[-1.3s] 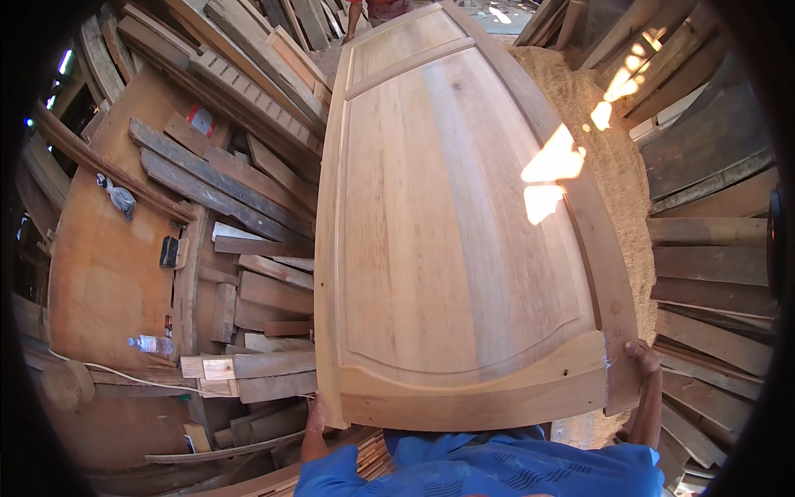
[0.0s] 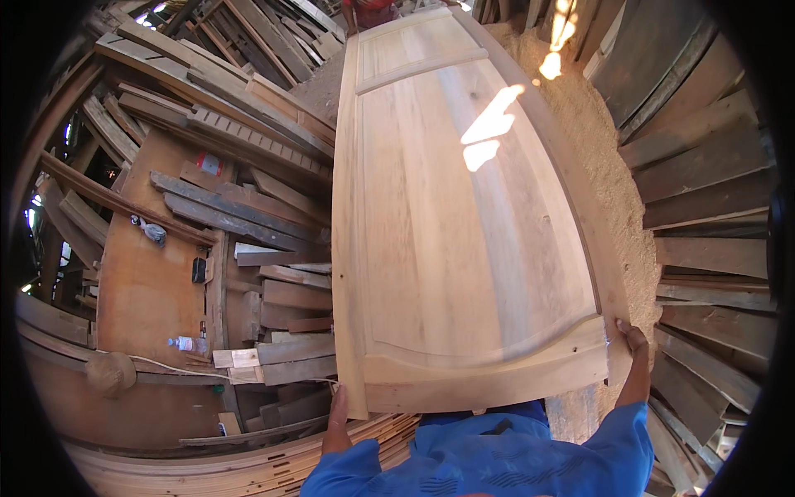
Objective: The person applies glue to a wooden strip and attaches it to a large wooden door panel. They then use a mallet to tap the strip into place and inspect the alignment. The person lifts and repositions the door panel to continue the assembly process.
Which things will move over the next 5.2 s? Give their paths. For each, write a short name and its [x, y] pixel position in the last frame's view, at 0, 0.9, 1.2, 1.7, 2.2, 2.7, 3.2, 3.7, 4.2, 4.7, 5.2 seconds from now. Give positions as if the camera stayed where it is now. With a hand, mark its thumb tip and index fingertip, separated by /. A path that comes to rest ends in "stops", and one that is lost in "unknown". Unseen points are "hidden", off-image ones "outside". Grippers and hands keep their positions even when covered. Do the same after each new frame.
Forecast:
large wooden door panel: [462, 211] [477, 274] [467, 261] [478, 241] [494, 252] [503, 269] [513, 289] [517, 310] [514, 326] [510, 329] [523, 319]
left hand: [340, 385]/[349, 384] [350, 384]/[359, 387] [359, 382]/[366, 384] [364, 379]/[371, 379] [378, 395]/[384, 397] [393, 434]/[401, 430] [405, 452]/[412, 448] [411, 472]/[421, 467] [413, 468]/[424, 465] [413, 465]/[427, 460] [433, 462]/[429, 458]
right hand: [618, 321]/[614, 323] [620, 319]/[618, 321] [620, 312]/[630, 319] [621, 312]/[630, 316] [633, 322]/[643, 320] [644, 356]/[653, 352] [651, 372]/[653, 376] [655, 385]/[659, 387] [629, 431]/[621, 436] [626, 424]/[628, 419] [624, 425]/[624, 429]

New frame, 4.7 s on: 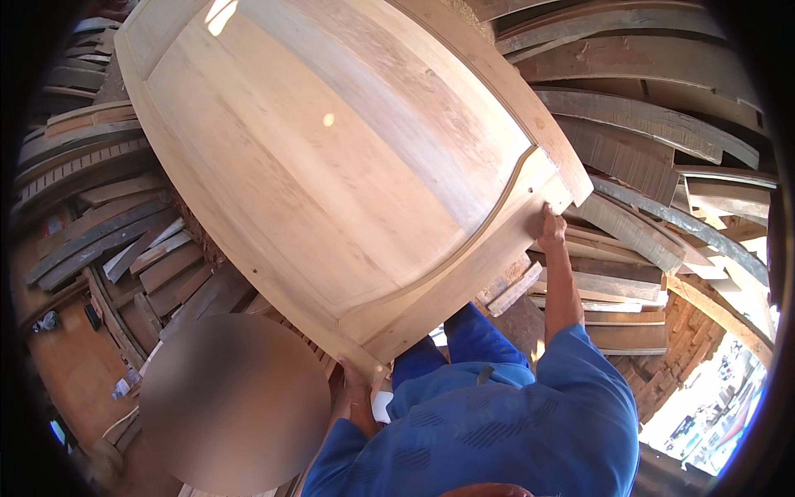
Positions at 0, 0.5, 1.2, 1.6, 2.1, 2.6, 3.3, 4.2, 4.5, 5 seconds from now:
large wooden door panel: [329, 162] [333, 143] [316, 103] [332, 133] [315, 135] [299, 126] [337, 121] [326, 118] [314, 122] [322, 133]
left hand: [338, 356]/[352, 343] [347, 343]/[348, 340] [378, 317]/[349, 318] [377, 316]/[346, 319] [373, 315]/[341, 319] [374, 315]/[340, 314] [280, 406]/[275, 404] [265, 439]/[246, 456] stops
right hand: [542, 206]/[543, 200] [540, 207]/[545, 213] [464, 258]/[494, 231] [472, 251]/[496, 233] [473, 254]/[491, 225] [473, 245]/[491, 221] [479, 243]/[501, 220] [462, 245]/[483, 238] [433, 261]/[451, 239] [400, 281]/[418, 257]

